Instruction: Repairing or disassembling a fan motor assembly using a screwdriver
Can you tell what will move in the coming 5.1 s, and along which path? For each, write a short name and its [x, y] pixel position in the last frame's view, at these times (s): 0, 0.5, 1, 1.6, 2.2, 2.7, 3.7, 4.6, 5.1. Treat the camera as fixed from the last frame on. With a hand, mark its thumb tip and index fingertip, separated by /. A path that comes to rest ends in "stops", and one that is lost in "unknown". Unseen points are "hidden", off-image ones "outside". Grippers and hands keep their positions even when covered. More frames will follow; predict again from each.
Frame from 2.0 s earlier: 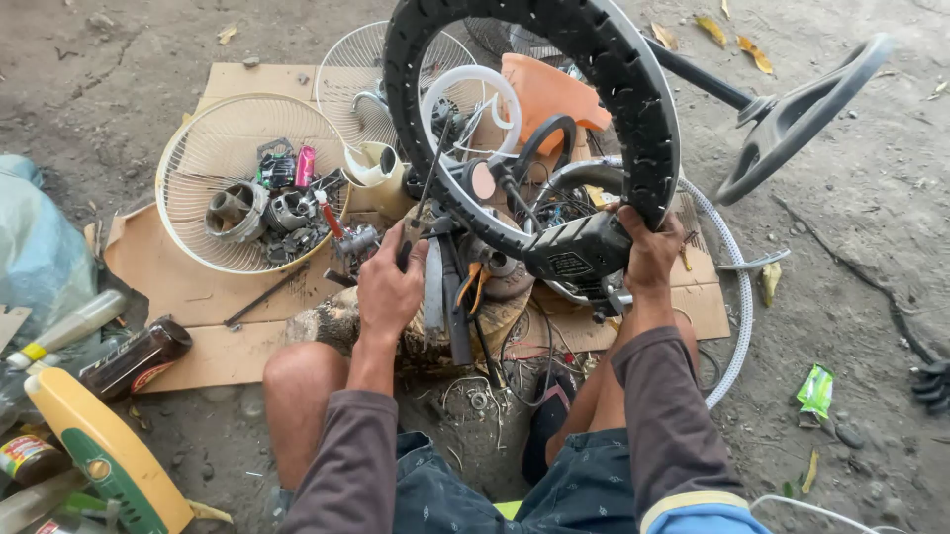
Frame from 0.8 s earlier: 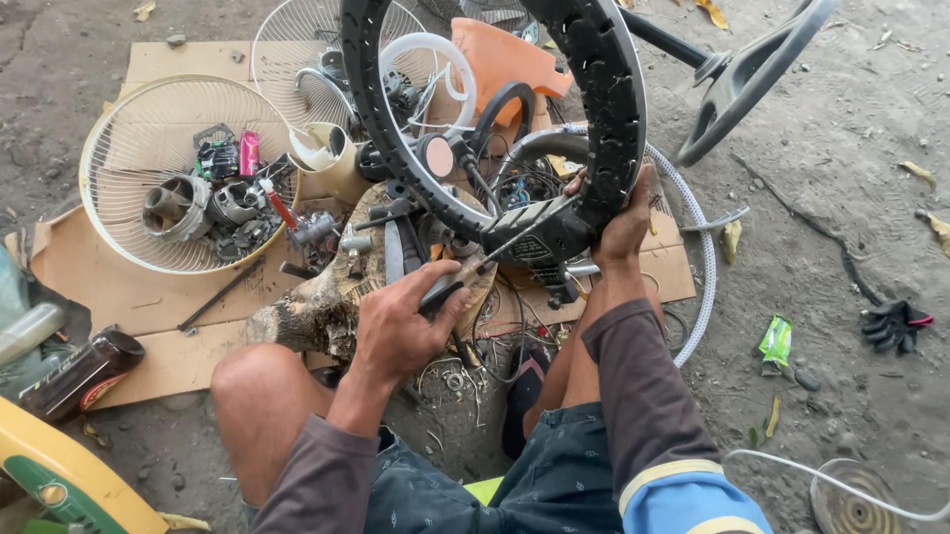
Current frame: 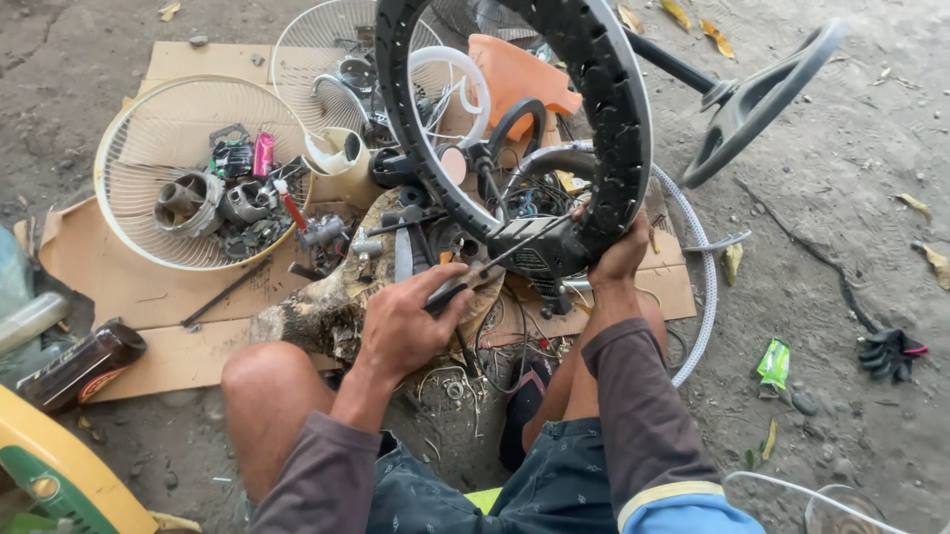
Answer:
black plastic ring-shaped housing (ring light): [615, 111] [624, 114] [637, 120] [625, 106] [619, 106] [615, 102] [606, 94] [594, 135] [588, 140]
black-handled screwdriver: [478, 273] [452, 258] [462, 269] [474, 281] [484, 282] [477, 280] [479, 281] [479, 301] [472, 304]
left hand: [468, 296]/[465, 270] [445, 281]/[443, 256] [453, 292]/[451, 267] [454, 304]/[456, 281] [468, 304]/[484, 284] [463, 308]/[472, 281] [455, 313]/[456, 289] [459, 327]/[440, 322] [449, 348]/[438, 319]
right hand: [648, 195]/[593, 194] [682, 192]/[604, 186] [662, 201]/[595, 199] [637, 200]/[582, 199] [629, 200]/[572, 202] [626, 200]/[572, 194] [645, 195]/[589, 189] [635, 207]/[578, 198] [628, 209]/[569, 208]

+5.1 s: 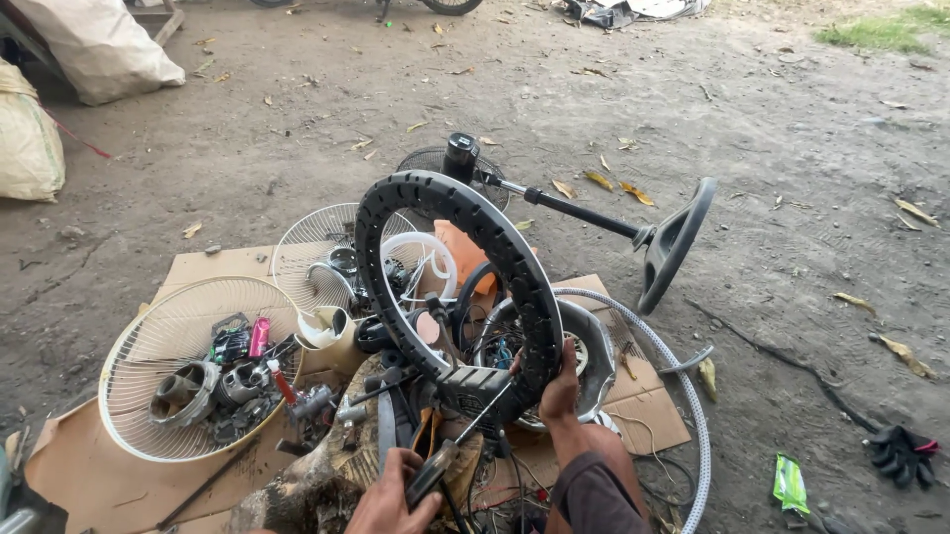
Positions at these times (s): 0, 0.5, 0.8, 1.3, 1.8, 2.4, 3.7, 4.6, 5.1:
left hand: [433, 496]/[421, 466] [433, 474]/[428, 471] [421, 494]/[412, 465] [419, 503]/[411, 473] [423, 496]/[416, 458] [419, 510]/[409, 472] [408, 485]/[411, 455] [432, 497]/[409, 465] [438, 492]/[417, 465]

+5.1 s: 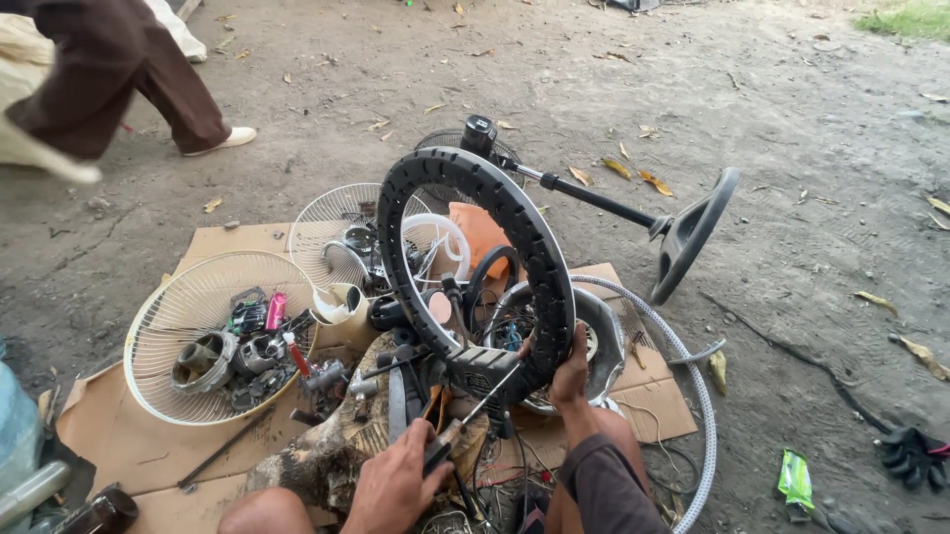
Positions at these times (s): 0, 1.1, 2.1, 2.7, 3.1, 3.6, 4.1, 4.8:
black plastic ring-shaped housing (ring light): [543, 264] [541, 252] [536, 248] [537, 247] [535, 245] [537, 244] stops
black-handled screwdriver: [462, 424] [454, 407] [453, 409] [457, 409] [456, 409] [444, 414] [455, 412] [453, 406]
left hand: [446, 468]/[426, 441] [431, 435]/[425, 407] [436, 413]/[428, 433] [460, 434]/[431, 416] [451, 414]/[436, 430] [426, 410]/[422, 441] [449, 425]/[445, 408] [439, 431]/[447, 403]

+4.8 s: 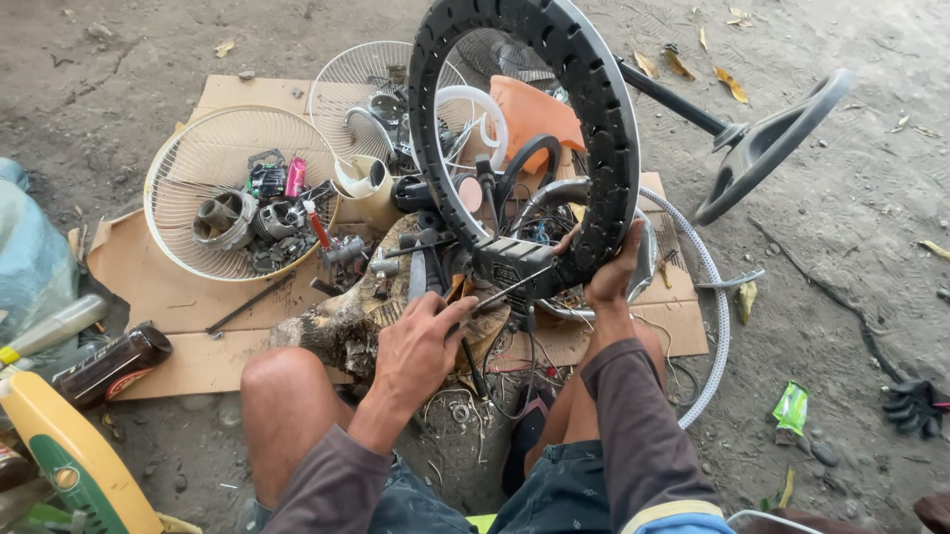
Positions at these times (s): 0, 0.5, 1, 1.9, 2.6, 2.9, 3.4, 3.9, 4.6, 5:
black plastic ring-shaped housing (ring light): [609, 131] [603, 128] [606, 124] [607, 126] [604, 126] [605, 127] [602, 130] [605, 133] [601, 148] [601, 148]
left hand: [462, 328]/[473, 302] [465, 315]/[482, 299] [486, 309]/[485, 303] [476, 308]/[462, 314] [474, 326]/[460, 307] [477, 304]/[465, 307] [474, 309]/[459, 319] [473, 308]/[449, 309] [482, 329]/[453, 304] [470, 311]/[460, 322]

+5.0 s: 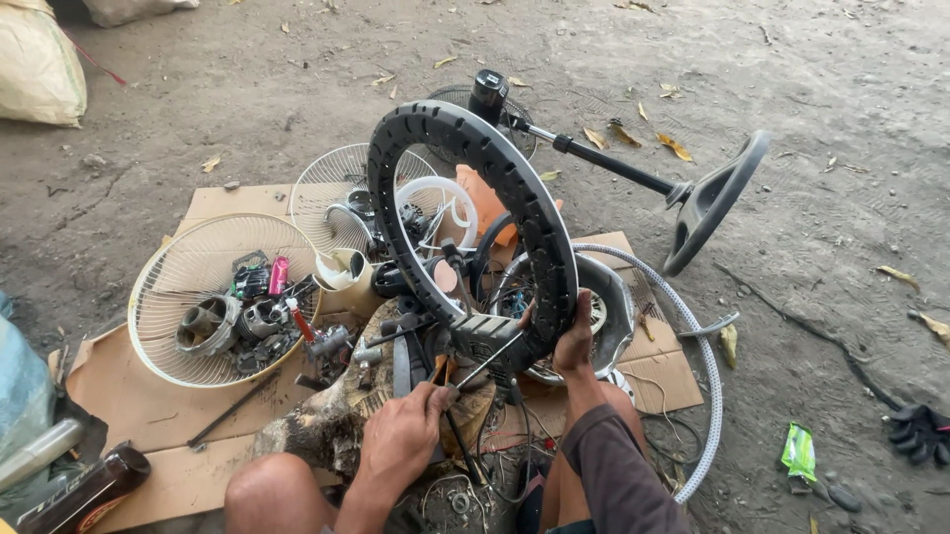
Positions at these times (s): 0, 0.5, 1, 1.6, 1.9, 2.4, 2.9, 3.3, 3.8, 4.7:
left hand: [444, 389]/[438, 400] [461, 399]/[430, 388] [470, 413]/[428, 381] [450, 392]/[433, 402] [465, 423]/[434, 388] [458, 396]/[431, 395] [450, 384]/[428, 389] [458, 387]/[434, 365] [462, 370]/[456, 377] [475, 364]/[468, 368]

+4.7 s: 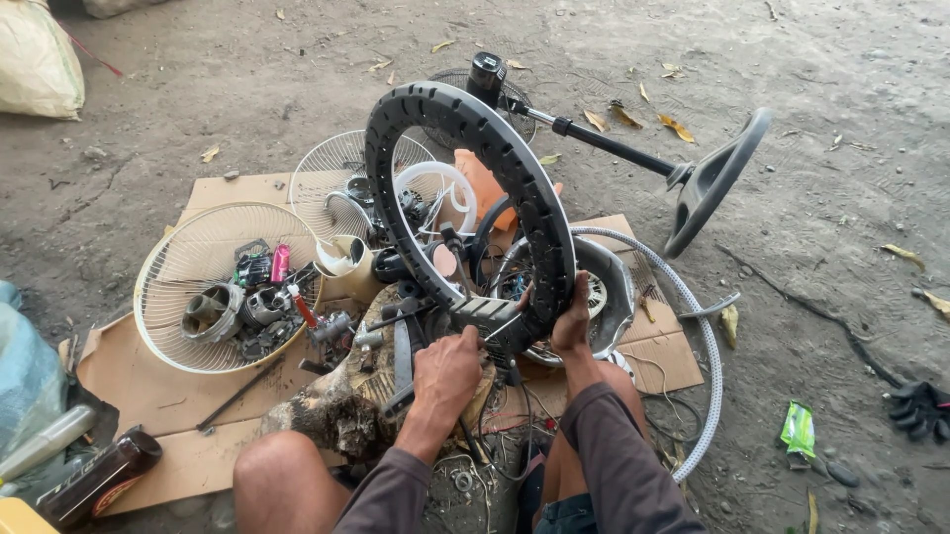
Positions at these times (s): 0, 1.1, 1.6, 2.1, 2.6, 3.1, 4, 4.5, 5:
black plastic ring-shaped housing (ring light): [543, 211] [540, 211] [543, 202] [530, 199] [544, 201] [533, 201] [536, 194] [533, 191] [556, 188]
black-handled screwdriver: [456, 362] [496, 320] [475, 280] [512, 325] [504, 332] [496, 375] [492, 361] [476, 359] [482, 328]
left hand: [476, 346]/[470, 351] [512, 319]/[509, 317] [494, 289]/[485, 270] [509, 341]/[508, 328] [501, 357]/[515, 340] [492, 418]/[495, 375] [472, 382]/[492, 352] [453, 382]/[455, 361] [468, 331]/[482, 322]
right hand: [579, 268]/[538, 262] [579, 273]/[538, 267] [581, 273]/[542, 260] [508, 310]/[522, 281] [538, 280]/[535, 282] [548, 280]/[513, 269] [594, 261]/[524, 274] [578, 270]/[515, 285] [535, 271]/[525, 286]

